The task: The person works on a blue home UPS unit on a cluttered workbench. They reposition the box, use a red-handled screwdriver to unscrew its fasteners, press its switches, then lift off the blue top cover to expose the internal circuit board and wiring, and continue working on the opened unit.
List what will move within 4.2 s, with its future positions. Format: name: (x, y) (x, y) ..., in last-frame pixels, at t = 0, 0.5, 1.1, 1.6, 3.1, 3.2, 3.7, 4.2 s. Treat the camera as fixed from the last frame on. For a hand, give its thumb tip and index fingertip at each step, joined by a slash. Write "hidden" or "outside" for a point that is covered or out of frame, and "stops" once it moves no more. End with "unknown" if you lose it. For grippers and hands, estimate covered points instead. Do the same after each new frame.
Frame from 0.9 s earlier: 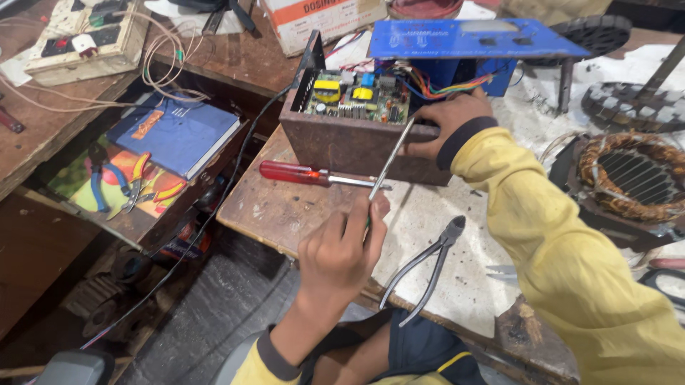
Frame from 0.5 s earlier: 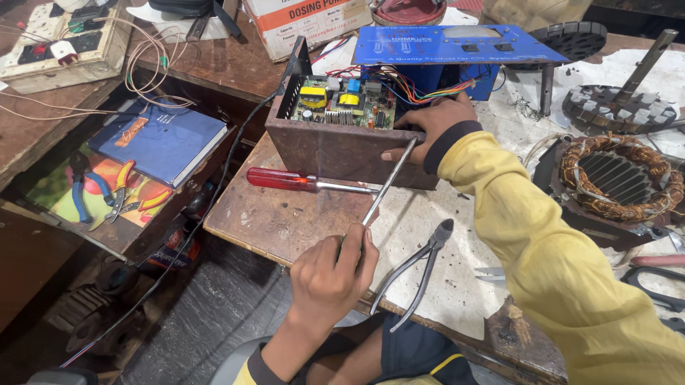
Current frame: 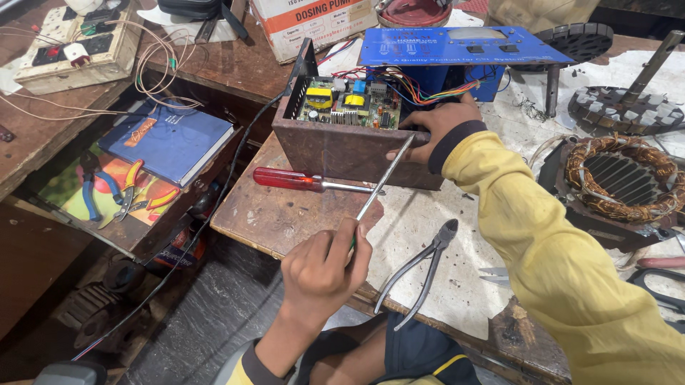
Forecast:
green-handled screwdriver: (369, 203) (352, 229) (360, 199) stops
left hand: (357, 229)/(351, 222) (333, 250)/(334, 235) (332, 209)/(339, 191) (327, 161)/(319, 146) (311, 147)/(298, 117) (312, 146)/(299, 116) (320, 153)/(299, 117) (322, 151)/(298, 116)
right hand: (389, 162)/(408, 131) (391, 161)/(407, 131) (390, 163)/(403, 121) (391, 165)/(413, 132) (394, 150)/(423, 132) stops

